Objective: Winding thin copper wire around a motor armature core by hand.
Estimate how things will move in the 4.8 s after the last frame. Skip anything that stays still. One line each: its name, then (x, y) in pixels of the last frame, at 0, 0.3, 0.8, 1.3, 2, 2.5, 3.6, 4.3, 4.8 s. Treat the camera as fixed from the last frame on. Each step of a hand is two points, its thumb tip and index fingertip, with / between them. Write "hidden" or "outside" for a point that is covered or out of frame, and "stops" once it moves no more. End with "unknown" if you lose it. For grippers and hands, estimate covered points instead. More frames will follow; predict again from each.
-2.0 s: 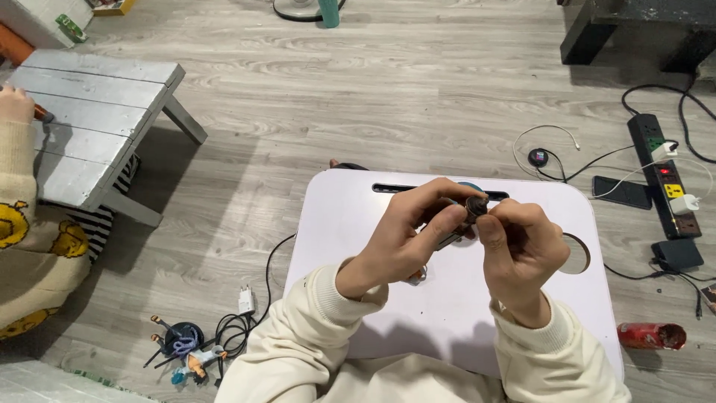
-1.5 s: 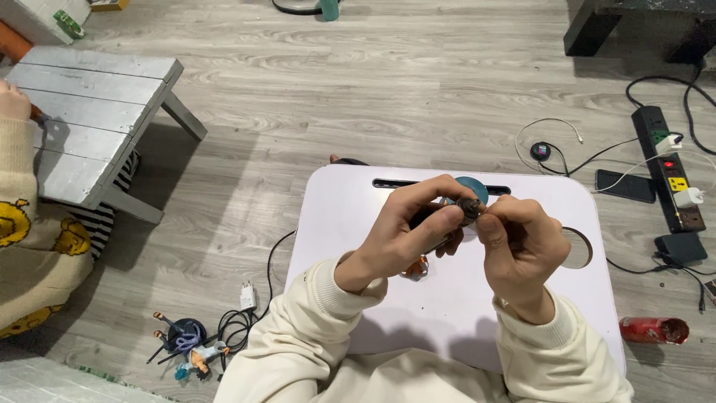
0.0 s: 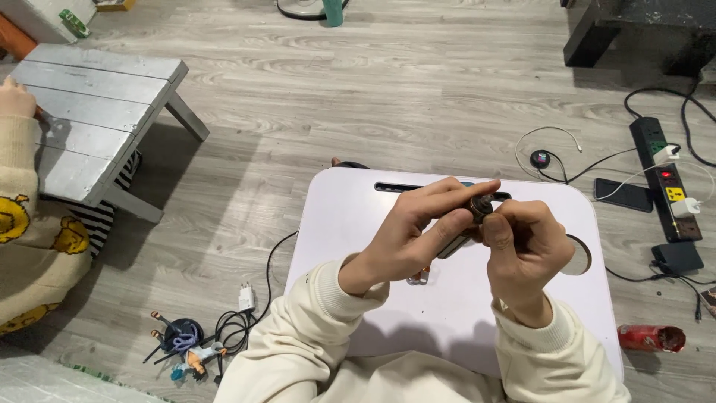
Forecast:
dark motor armature core: (468, 215) (457, 214) (451, 221) (455, 216) (459, 216) (461, 215) (475, 225) (476, 226) (459, 220)
left hand: (465, 212)/(490, 183) (469, 220)/(490, 187) (470, 224)/(484, 196) (480, 234)/(469, 191) (480, 231)/(462, 185) (479, 231)/(462, 185) (473, 222)/(473, 191) (476, 219)/(477, 192) (482, 234)/(475, 192)
right hand: (493, 210)/(490, 223) (485, 213)/(485, 226) (482, 215)/(478, 226) (480, 227)/(480, 228) (485, 236)/(476, 227) (484, 238)/(475, 229) (480, 235)/(489, 225) (482, 234)/(490, 227) (490, 230)/(500, 203)

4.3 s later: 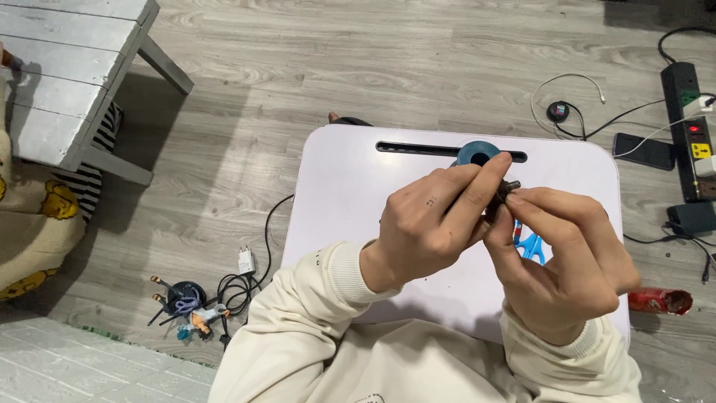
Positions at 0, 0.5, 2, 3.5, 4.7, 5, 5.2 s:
dark motor armature core: (498, 197) (479, 191) (466, 197) (483, 183) (466, 185) stops
left hand: (497, 188)/(503, 158) (503, 207)/(501, 158) (470, 219)/(514, 191) (490, 201)/(530, 144) (482, 200)/(514, 156) stops
right hand: (503, 206)/(515, 199) (515, 202)/(530, 171) (498, 208)/(508, 210) (508, 199)/(529, 194) (494, 199)/(507, 195) stops

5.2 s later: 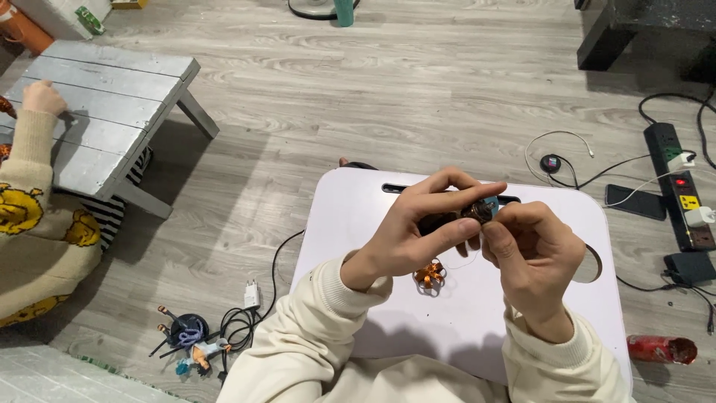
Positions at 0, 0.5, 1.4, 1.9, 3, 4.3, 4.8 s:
left hand: (476, 230)/(500, 188) (474, 217)/(498, 188) (475, 224)/(493, 190) (471, 215)/(490, 196) (469, 222)/(488, 207) (478, 234)/(487, 191) (477, 222)/(482, 180)
right hand: (487, 229)/(497, 225) (488, 222)/(499, 221) (487, 223)/(499, 220) (485, 218)/(487, 226) (485, 234)/(493, 230) (485, 218)/(493, 204) (477, 223)/(485, 218)

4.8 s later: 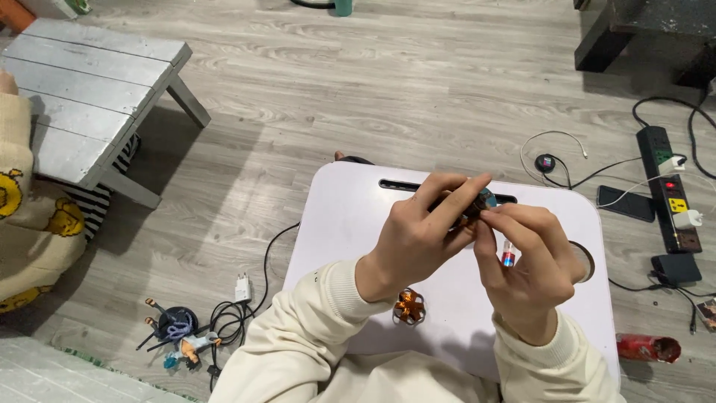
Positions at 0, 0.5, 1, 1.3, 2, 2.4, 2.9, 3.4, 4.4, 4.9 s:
dark motor armature core: (472, 209) (473, 209) (472, 210) (472, 210) (477, 214) (478, 216) (484, 219) (462, 213) (471, 216) (477, 210)
left hand: (479, 220)/(487, 178) (479, 217)/(485, 176) (478, 217)/(483, 175) (478, 214)/(485, 175) (480, 210)/(489, 175) (485, 212)/(493, 180) (494, 219)/(500, 186) (488, 230)/(499, 188) (482, 222)/(508, 198) (475, 217)/(504, 188)
right hand: (479, 221)/(488, 216) (479, 219)/(487, 218) (476, 218)/(484, 217) (477, 219)/(485, 216) (484, 214)/(497, 211) (482, 217)/(498, 216) (485, 225)/(502, 222) (496, 225)/(497, 215) (493, 235)/(503, 230) (493, 223)/(501, 221)

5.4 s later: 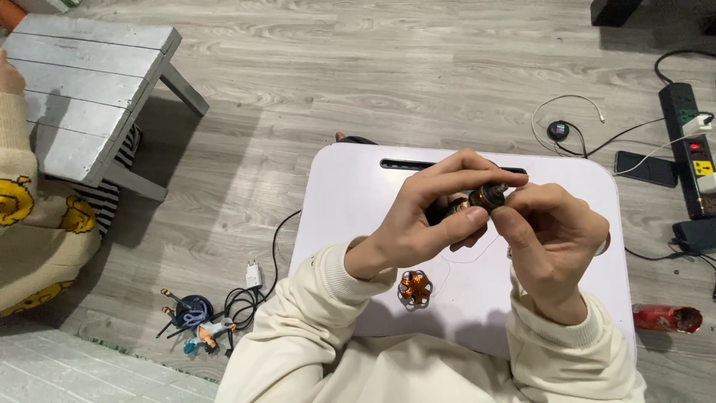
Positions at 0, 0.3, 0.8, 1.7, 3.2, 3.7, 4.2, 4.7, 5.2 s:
thin copper wire: (470, 260) (470, 261) (463, 258) (464, 255) (460, 248) (458, 260) (459, 256) (460, 248) (456, 257)
left hand: (483, 218)/(513, 181) (485, 223)/(513, 177) (477, 220)/(506, 174) (485, 229)/(509, 179) (486, 221)/(509, 170) (481, 217)/(506, 182) (481, 221)/(501, 195) (480, 212)/(511, 177) (473, 219)/(502, 185)

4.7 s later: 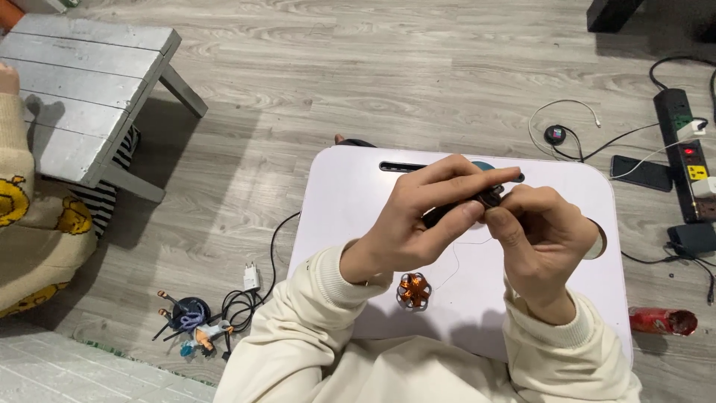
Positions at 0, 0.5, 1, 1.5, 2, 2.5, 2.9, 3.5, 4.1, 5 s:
thin copper wire: (459, 249) (455, 257) (456, 254) (460, 254) (463, 256) (469, 249) stops
left hand: (478, 212)/(509, 177) (471, 219)/(500, 185) (470, 223)/(502, 178) (478, 218)/(504, 171) (475, 217)/(512, 184) (480, 200)/(507, 170) (481, 216)/(509, 178) (468, 217)/(502, 184) (469, 224)/(501, 192) (474, 219)/(501, 187)

